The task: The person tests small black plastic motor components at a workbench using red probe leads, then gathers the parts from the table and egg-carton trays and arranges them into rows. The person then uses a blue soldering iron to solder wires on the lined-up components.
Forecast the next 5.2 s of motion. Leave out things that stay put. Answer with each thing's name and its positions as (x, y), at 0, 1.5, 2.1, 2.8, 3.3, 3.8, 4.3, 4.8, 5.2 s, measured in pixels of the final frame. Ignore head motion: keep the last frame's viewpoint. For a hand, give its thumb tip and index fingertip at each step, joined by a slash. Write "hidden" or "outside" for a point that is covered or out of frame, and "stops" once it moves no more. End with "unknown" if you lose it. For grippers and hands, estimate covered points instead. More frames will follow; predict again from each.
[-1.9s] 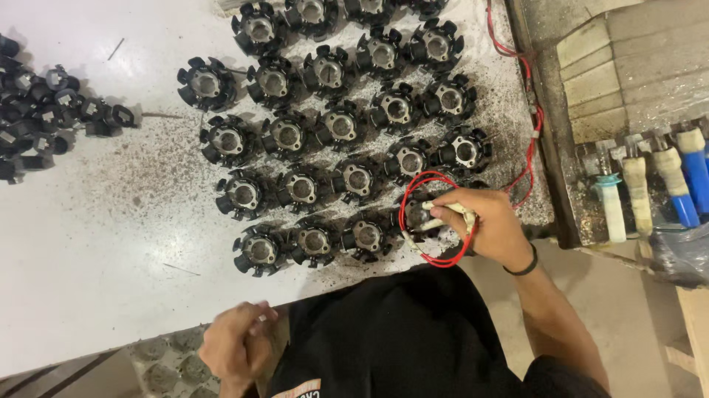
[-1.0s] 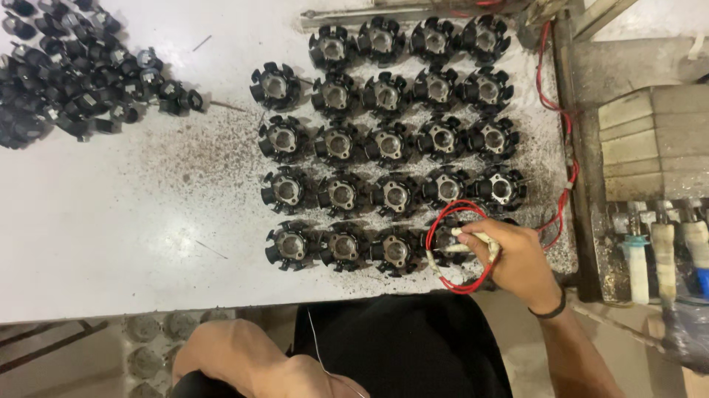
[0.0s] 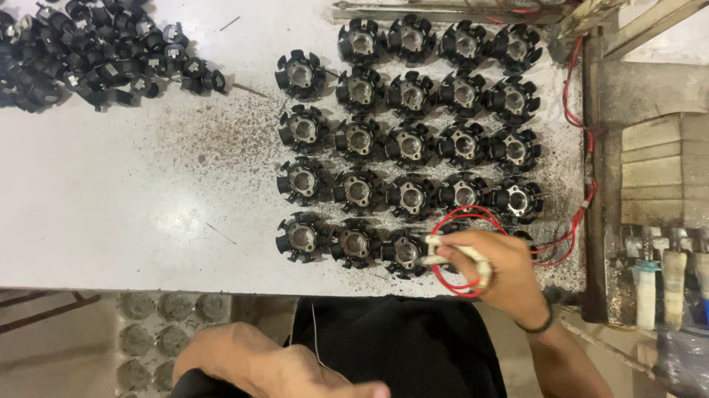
white test probes with red leads: (456, 252) (442, 141) (450, 123) (440, 80) (440, 20) (395, 19) (389, 28) (382, 71) (394, 112)
left hand: (364, 369)/(374, 370) (228, 252)/(223, 265) (230, 251)/(226, 264) (230, 248)/(226, 262) stops
right hand: (446, 248)/(447, 235) (426, 141)/(429, 133) (435, 120)/(438, 113) (428, 72)/(432, 66) (424, 16)/(430, 10) (379, 19)/(385, 12) (374, 29)/(379, 23) (371, 66)/(375, 62) (379, 107)/(383, 101)

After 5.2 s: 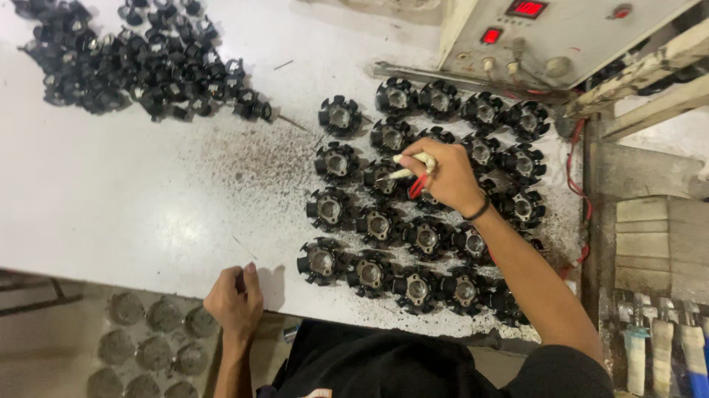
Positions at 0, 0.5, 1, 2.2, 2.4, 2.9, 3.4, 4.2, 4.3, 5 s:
white test probes with red leads: (417, 165) (405, 175) (411, 231) (396, 274) (398, 272) (347, 260) (381, 205) (355, 209) (354, 209) (360, 160)
right hand: (404, 159)/(407, 154) (394, 168)/(397, 165) (396, 227)/(400, 221) (380, 274)/(382, 265) (381, 275)/(383, 262) (333, 261)/(335, 250) (363, 212)/(364, 202) (341, 207)/(345, 200) (341, 207)/(345, 199) (348, 159)/(354, 153)

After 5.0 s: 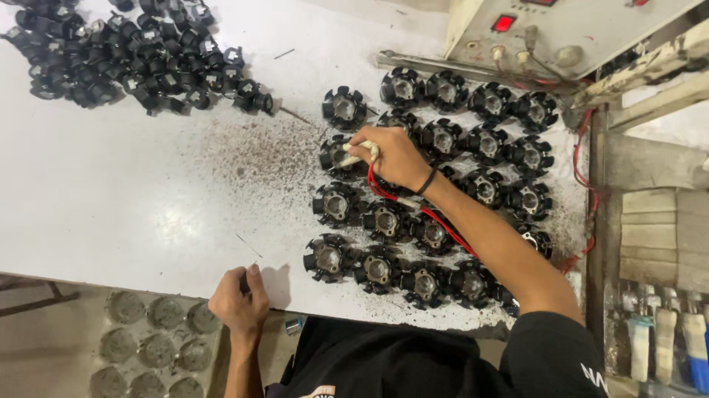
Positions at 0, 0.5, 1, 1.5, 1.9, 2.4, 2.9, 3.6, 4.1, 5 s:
white test probes with red leads: (362, 150) (380, 94) (363, 99) (363, 98) (364, 97) (394, 104) hidden hidden hidden hidden
thin silver wire: hidden hidden hidden hidden hidden hidden hidden (217, 237) (231, 202) (238, 229)
left hand: (252, 263)/(248, 274) (254, 265)/(250, 276) (249, 266)/(246, 277) (249, 265)/(247, 275) (251, 265)/(248, 277) (253, 265)/(248, 273) (277, 247)/(278, 245) (201, 284)/(193, 280) (200, 254)/(207, 248) (217, 279)/(229, 263)
right hand: (350, 149)/(355, 143) (363, 96)/(367, 91) (350, 97)/(356, 92) (349, 97)/(357, 94) (350, 97)/(357, 93) (380, 107)/(378, 96) (608, 159)/(614, 125) (254, 148)/(256, 147) (256, 117)/(257, 122) (176, 86)/(195, 46)

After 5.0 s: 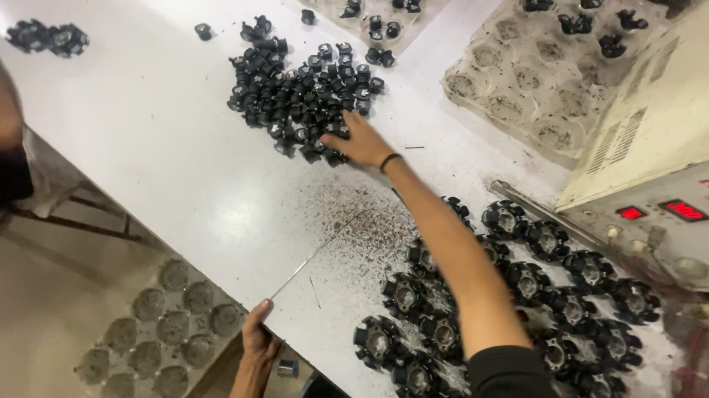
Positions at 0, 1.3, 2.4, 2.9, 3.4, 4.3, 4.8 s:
black round stator: (454, 213) (451, 204) (444, 237) (525, 214) (503, 163) (516, 145) (516, 145)
black round stator: (424, 256) (424, 256) (444, 245) (513, 223) (497, 174) (492, 183) (492, 183)
black round stator: (405, 295) (405, 295) (474, 160) (446, 158) stops
black round stator: (378, 342) (380, 331) (479, 152) (445, 150) (410, 125) (402, 126) (402, 126)
black round stator: (505, 219) (505, 219) (505, 219) (505, 219) (505, 219) (504, 221) (485, 239)
left hand: (267, 298)/(281, 287) (377, 365)/(384, 330) (478, 184)/(470, 158) (448, 174)/(446, 152) (433, 143)/(401, 129) (462, 290)/(466, 266) (390, 392)/(411, 376)
right hand: (325, 138)/(351, 112) (446, 224)/(457, 210) (444, 266)/(449, 238) (493, 218)/(528, 204) (475, 182)/(500, 163) (481, 234)/(509, 214) (460, 261)/(484, 247)

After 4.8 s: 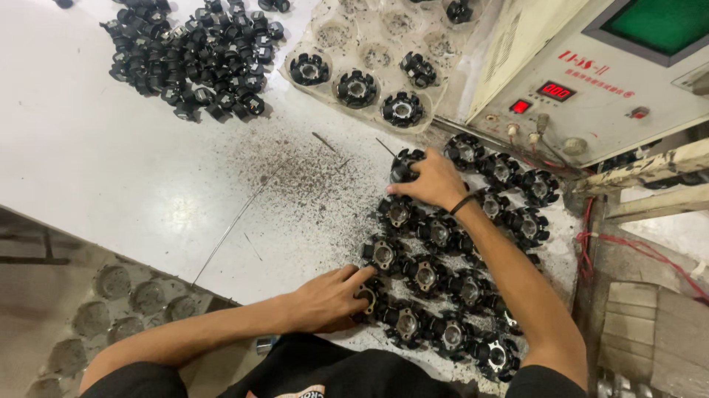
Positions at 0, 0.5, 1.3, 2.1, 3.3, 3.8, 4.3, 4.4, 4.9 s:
black round stator: (408, 164) (399, 179) (410, 174) outside (444, 39) stops
black round stator: (404, 174) (396, 187) (404, 184) (403, 0) outside stops
black round stator: (399, 212) (393, 194) (400, 192) (398, 10) (400, 16) stops
black round stator: (383, 254) (399, 262) (390, 36) (379, 51) stops
black round stator: (368, 298) (398, 254) (393, 26) (340, 25) stops
black round stator: (464, 151) (464, 151) (464, 151) hidden hidden (465, 142) (457, 175) (460, 186) (448, 217)
black round stator: (449, 190) (449, 190) (449, 190) (449, 190) (449, 190) (449, 190) (449, 183) (452, 192) (440, 222)
left hand: (349, 323)/(365, 304) (400, 286)/(398, 256) (419, 45)/(400, 24) (360, 24)/(342, 24) (359, 52)/(354, 18) (140, 268)/(121, 284) (241, 278)/(222, 274) (242, 273)/(224, 267) (222, 284)/(206, 274)
right hand: (392, 192)/(413, 176) (390, 215)/(404, 186) (392, 211)/(400, 177) (371, 24)/(409, 5) (436, 146)/(451, 118) (444, 148)/(465, 149) (431, 199)/(458, 182) (435, 211)/(452, 192) (425, 246)/(458, 227)

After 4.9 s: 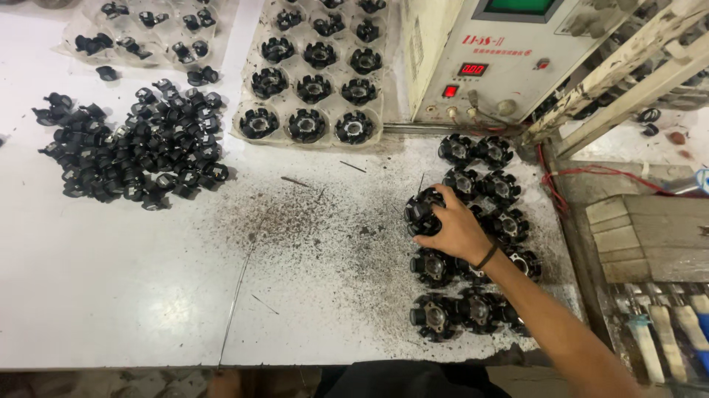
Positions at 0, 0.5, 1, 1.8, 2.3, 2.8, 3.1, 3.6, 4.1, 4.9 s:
clear plastic pocket tray: hidden outside (211, 333) (249, 302) stops
black round stator: (427, 208) (414, 197) (419, 173) (257, 179) (263, 166) stops
black round stator: (422, 214) (411, 205) (412, 185) (345, 184) (309, 183) stops
black round stator: (420, 222) (409, 213) (406, 196) (355, 205) stops
black round stator: (432, 266) (432, 266) (432, 266) (426, 264) (422, 263) (329, 258) (341, 249) stops
black round stator: (434, 317) (434, 317) (434, 317) (447, 323) (221, 224) (229, 214) (239, 207) stops
black round stator: (456, 149) (456, 149) (456, 149) (456, 149) (456, 149) (456, 149) (451, 150) (455, 177) (453, 208) (452, 194)
black round stator: (463, 184) (463, 184) (463, 184) (463, 184) (463, 184) (463, 184) (463, 184) (455, 185) (455, 215) (452, 202)
black round stator: (464, 222) (464, 222) (464, 222) (464, 222) (464, 222) (464, 222) (464, 222) (464, 222) (451, 223) (449, 208)
black round stator: (474, 263) (474, 263) (474, 263) (474, 263) (474, 263) (474, 263) (474, 263) (474, 263) (474, 263) (423, 244)
black round stator: (479, 311) (479, 311) (479, 311) (479, 311) (479, 311) (479, 311) (479, 311) (479, 311) (485, 313) (418, 237)
left hand: (240, 359)/(220, 356) outside (365, 256)/(363, 232) (446, 352)/(444, 324) (244, 233)/(218, 225) (258, 217)/(227, 217) (268, 212)/(236, 210) (315, 213)/(306, 190) (469, 350)/(472, 319) (419, 268)/(418, 245)
right hand: (418, 241)/(439, 213) (407, 230)/(411, 200) (406, 203)/(407, 179) (259, 211)/(260, 179) (423, 290)/(400, 243) (337, 271)/(325, 254) (424, 163)/(446, 144) (432, 202)/(453, 184) (441, 243)/(452, 212) (439, 225)/(454, 201)

